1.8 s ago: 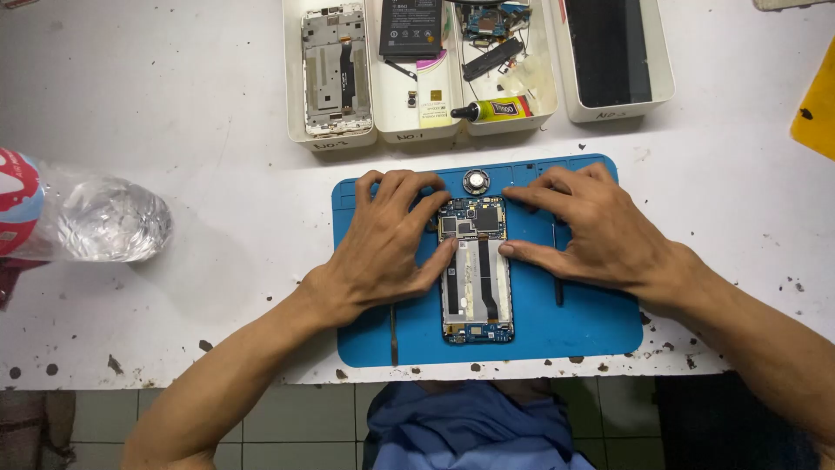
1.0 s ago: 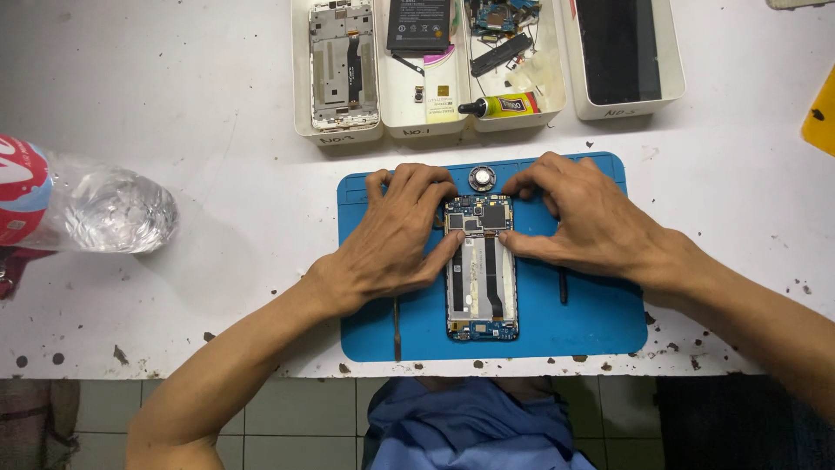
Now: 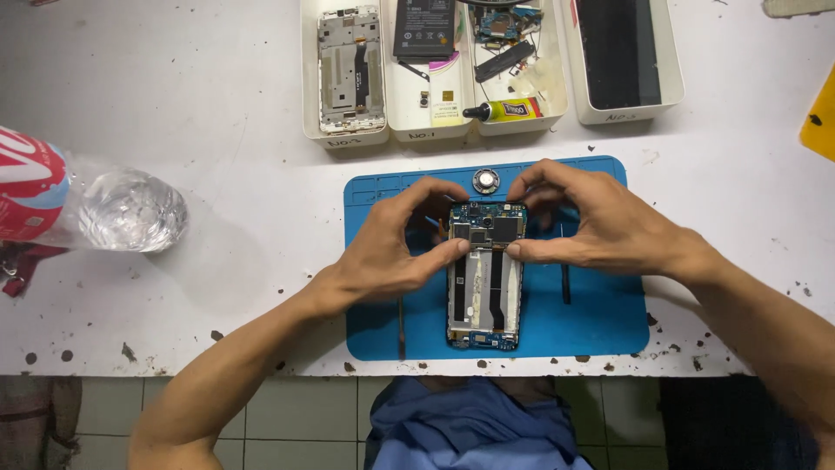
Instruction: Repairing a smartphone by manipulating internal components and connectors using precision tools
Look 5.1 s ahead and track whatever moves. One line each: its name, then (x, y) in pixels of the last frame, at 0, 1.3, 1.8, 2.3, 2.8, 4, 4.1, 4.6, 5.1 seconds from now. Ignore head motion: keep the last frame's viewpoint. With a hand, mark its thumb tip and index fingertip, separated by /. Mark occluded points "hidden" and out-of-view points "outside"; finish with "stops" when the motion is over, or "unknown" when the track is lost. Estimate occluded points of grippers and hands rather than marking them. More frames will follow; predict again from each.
opened black ASUS smartphone: (485, 275) (491, 270) (492, 267) (487, 272) (489, 268) (483, 257) stops
left hand: (468, 246)/(467, 201) (459, 228)/(458, 178) (498, 269)/(482, 183) (501, 286)/(480, 184) (491, 285)/(484, 185) (449, 266)/(478, 177) (445, 261)/(476, 177) (461, 244)/(476, 186) (451, 217)/(475, 194)
right hand: (514, 257)/(508, 204) (519, 230)/(509, 191) (521, 221)/(509, 185) (515, 254)/(499, 184) (501, 269)/(494, 193) (505, 240)/(508, 172) (507, 241)/(510, 176) (509, 236)/(498, 188) (510, 236)/(497, 194)

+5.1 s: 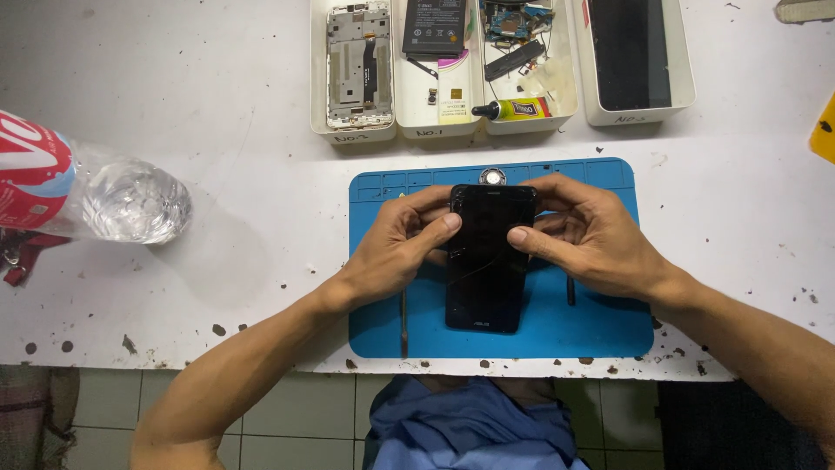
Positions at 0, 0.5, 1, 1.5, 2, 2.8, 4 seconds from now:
left hand: (459, 216)/(483, 193) (447, 223)/(467, 176) (450, 225)/(468, 175) (455, 229)/(468, 176) (454, 225)/(465, 173) (463, 232)/(460, 155) (499, 299)/(471, 169)
right hand: (518, 236)/(505, 194) (519, 235)/(507, 193) (519, 236)/(506, 194) (519, 227)/(500, 180) (527, 236)/(504, 172) (535, 222)/(516, 158) (514, 257)/(502, 188)

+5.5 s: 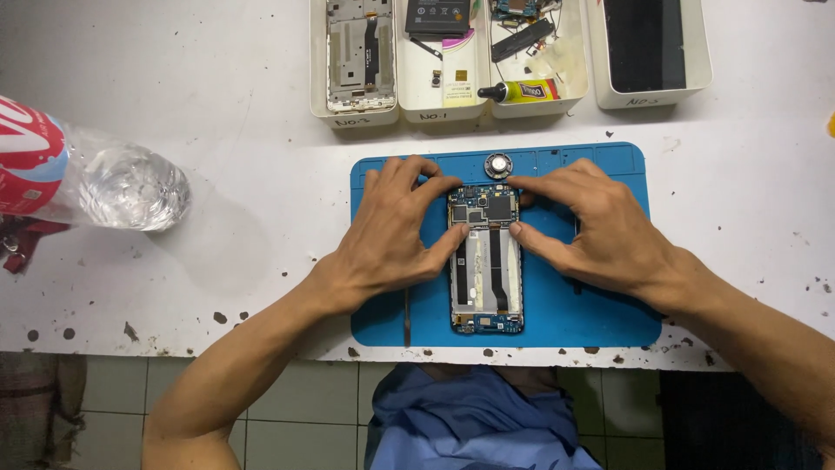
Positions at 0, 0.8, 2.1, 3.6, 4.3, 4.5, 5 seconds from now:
left hand: (465, 230)/(458, 182) (452, 224)/(467, 195) (457, 235)/(458, 210) (455, 230)/(461, 209) (453, 230)/(459, 208) (457, 234)/(459, 208) (459, 230)/(461, 199)
right hand: (515, 229)/(509, 179) (514, 231)/(503, 192) (501, 232)/(493, 202) (498, 228)/(488, 213) (497, 229)/(491, 205) (505, 239)/(494, 184) (506, 239)/(485, 185)

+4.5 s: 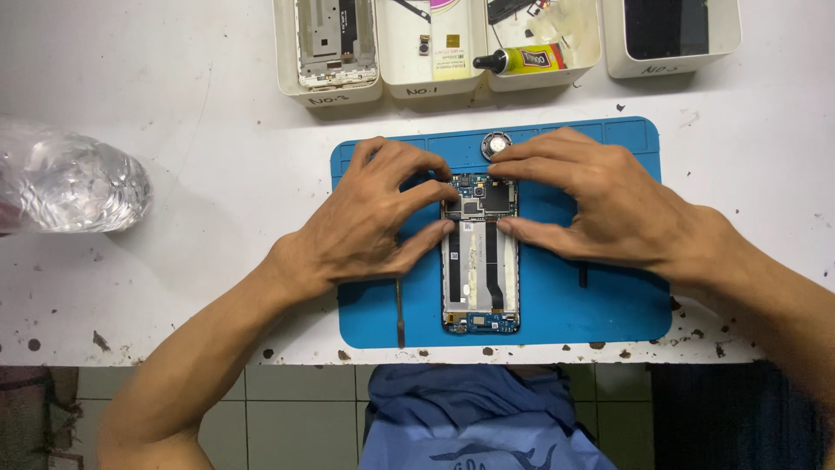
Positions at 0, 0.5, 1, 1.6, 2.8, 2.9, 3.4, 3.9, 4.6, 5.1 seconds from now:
left hand: (452, 226)/(453, 197) (454, 222)/(456, 187) (460, 229)/(463, 183) (464, 229)/(473, 181) (459, 222)/(457, 154) (456, 220)/(468, 169) (444, 204)/(468, 162) (441, 201)/(465, 164) (446, 204)/(468, 168) (447, 197)/(474, 156)
right hand: (505, 230)/(492, 169) (505, 229)/(482, 170) (506, 234)/(491, 151) (515, 239)/(494, 133) (510, 235)/(503, 128) (511, 234)/(505, 128) (513, 216)/(492, 152) (521, 206)/(494, 153) (514, 200)/(495, 159) (515, 176)/(502, 181)

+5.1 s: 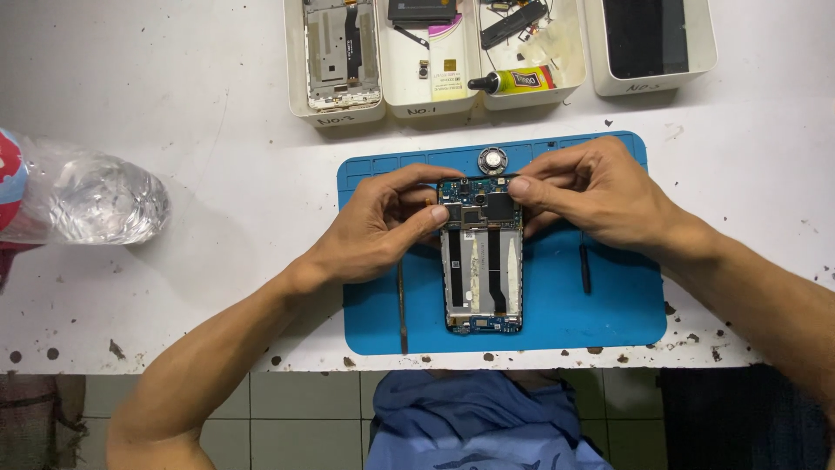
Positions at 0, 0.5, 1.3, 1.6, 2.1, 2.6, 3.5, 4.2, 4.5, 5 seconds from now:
opened black ASUS smartphone: (481, 255) (481, 253) (478, 256) (478, 257) (482, 262) (478, 272) stops
metal pry tool with gold handle: (401, 274) (401, 274) (401, 274) (401, 274) (401, 274) (401, 274) (396, 272) (516, 305) (630, 217) (645, 153)
small black precision screwdriver: (583, 252) (583, 252) (583, 252) (581, 254) (588, 247) (586, 234) hidden hidden (587, 227) (587, 227)
left hand: (446, 208)/(471, 169) (443, 206)/(468, 166) (448, 233)/(457, 175) (455, 232)/(456, 180) (462, 235)/(465, 184) (426, 241)/(451, 192) (397, 316)/(398, 313) (527, 360)/(525, 344) (461, 185)/(470, 159) (468, 241)/(465, 192)
right hand: (510, 187)/(499, 193) (517, 173)/(519, 170) (541, 182)/(537, 165) (574, 255)/(638, 252) (578, 243)/(618, 259) (578, 232)/(618, 246) (500, 240)/(489, 188) (496, 263)/(482, 244) (584, 169)/(578, 142) (643, 170)/(626, 162)

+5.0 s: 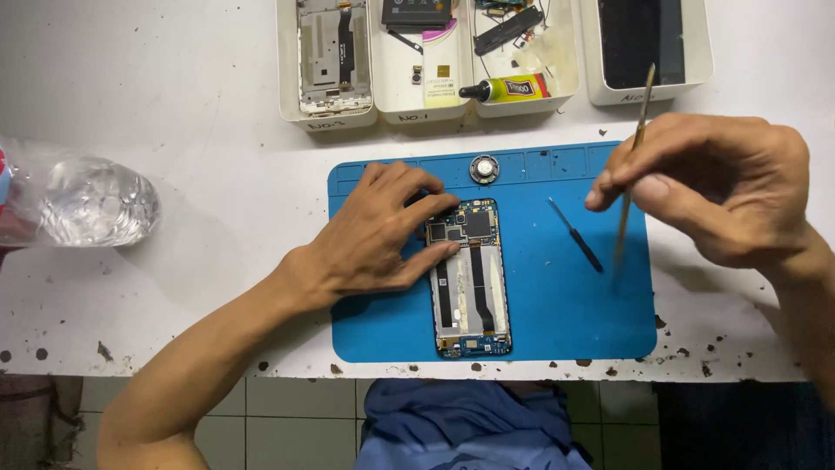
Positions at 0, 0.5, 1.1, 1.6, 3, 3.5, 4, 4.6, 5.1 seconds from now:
metal pry tool with gold handle: (633, 167) (617, 185) (612, 187) (610, 184) (595, 177) stops
left hand: (458, 249)/(455, 199) (456, 248)/(456, 200) (459, 249)/(456, 201) (459, 249)/(456, 201) (458, 249)/(463, 203) (458, 250)/(463, 204) (434, 265)/(454, 185) (435, 270)/(439, 174) (441, 264)/(445, 185)
right hand: (632, 183)/(615, 174) (563, 217)/(541, 194) (559, 215)/(535, 193) (555, 210)/(534, 189) (546, 202)/(529, 188) stops

